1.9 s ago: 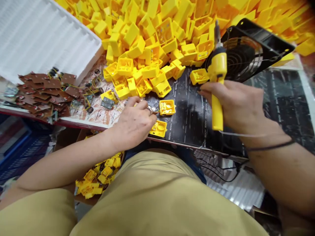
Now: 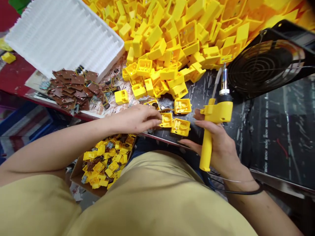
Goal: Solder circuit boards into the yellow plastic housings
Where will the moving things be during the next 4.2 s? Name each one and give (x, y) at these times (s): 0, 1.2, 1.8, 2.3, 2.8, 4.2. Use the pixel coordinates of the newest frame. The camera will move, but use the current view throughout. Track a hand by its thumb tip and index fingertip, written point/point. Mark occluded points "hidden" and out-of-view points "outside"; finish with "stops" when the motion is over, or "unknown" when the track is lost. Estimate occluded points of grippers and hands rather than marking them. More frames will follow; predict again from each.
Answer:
yellow soldering gun: (212, 121) (247, 168) (232, 163) (233, 147) (234, 133) (231, 161)
left hand: (158, 122)/(159, 122) (170, 126)/(167, 128) (171, 125)/(167, 128) (172, 125)/(168, 128) (148, 114)/(148, 115) (175, 120)/(168, 121)
right hand: (182, 139)/(194, 123) (233, 169)/(249, 159) (227, 167)/(241, 171) unknown

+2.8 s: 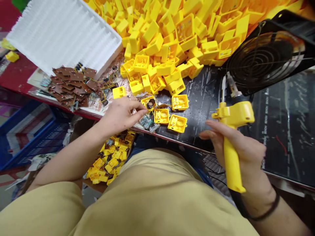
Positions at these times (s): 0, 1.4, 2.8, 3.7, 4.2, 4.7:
yellow soldering gun: (229, 128) (225, 155) hidden (247, 113) (238, 131) (251, 157)
yellow plastic housing: (119, 93) (119, 93) (120, 92) (206, 117) (199, 125) (201, 126)
left hand: (145, 109)/(145, 111) (172, 115)/(165, 117) (129, 93)/(131, 88) (185, 126)/(200, 94) (165, 119)/(165, 122) (170, 115)/(167, 117)
right hand: (203, 133)/(203, 125) (215, 160)/(222, 161) unknown

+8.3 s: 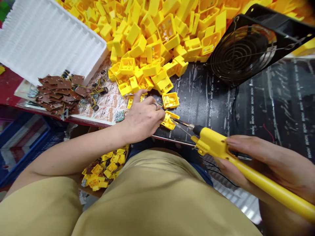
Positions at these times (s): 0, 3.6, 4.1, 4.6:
yellow soldering gun: (225, 152) (232, 145) (229, 146) (211, 148)
left hand: (160, 117)/(157, 122) (165, 112)/(160, 115) stops
right hand: (214, 155)/(221, 138) (222, 146)/(250, 125) (216, 147)/(251, 126) (206, 150)/(207, 152)

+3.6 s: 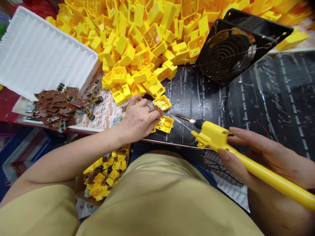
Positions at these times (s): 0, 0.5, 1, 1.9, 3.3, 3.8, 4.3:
yellow soldering gun: (224, 146) (221, 146) (205, 150) (230, 147) hidden hidden (174, 114)
left hand: (159, 117)/(155, 119) (159, 115)/(156, 117) (160, 114)/(156, 118) (160, 116)/(156, 119) (116, 113)/(121, 110) (121, 108)/(113, 117) (144, 124)/(154, 116)
right hand: (215, 146)/(237, 126) (210, 148)/(238, 127) (200, 152)/(202, 154) (217, 155)/(242, 131) unknown

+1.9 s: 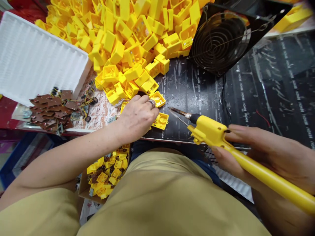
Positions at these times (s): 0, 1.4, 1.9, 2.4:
yellow soldering gun: (222, 141) hidden hidden (166, 110)
left hand: (154, 113)/(150, 117) (110, 113)/(115, 110) (114, 108)/(108, 117) (139, 123)/(149, 114)

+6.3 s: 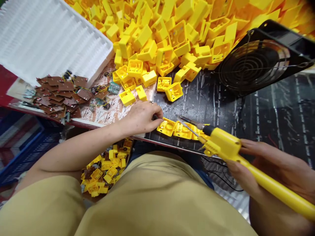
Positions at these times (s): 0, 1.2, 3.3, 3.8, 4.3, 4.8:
yellow soldering gun: (235, 154) (215, 155) (205, 154) (226, 154) (245, 146) (193, 124)
left hand: (159, 119)/(159, 120) (160, 119)/(158, 121) (157, 121)/(156, 121) (156, 121)/(155, 122) (147, 108)/(144, 111) (148, 111)/(150, 111)
right hand: (215, 161)/(222, 147) (210, 158)/(217, 159) (199, 159)/(208, 162) (219, 160)/(221, 156) (222, 160)/(251, 135) (173, 142)/(176, 128)

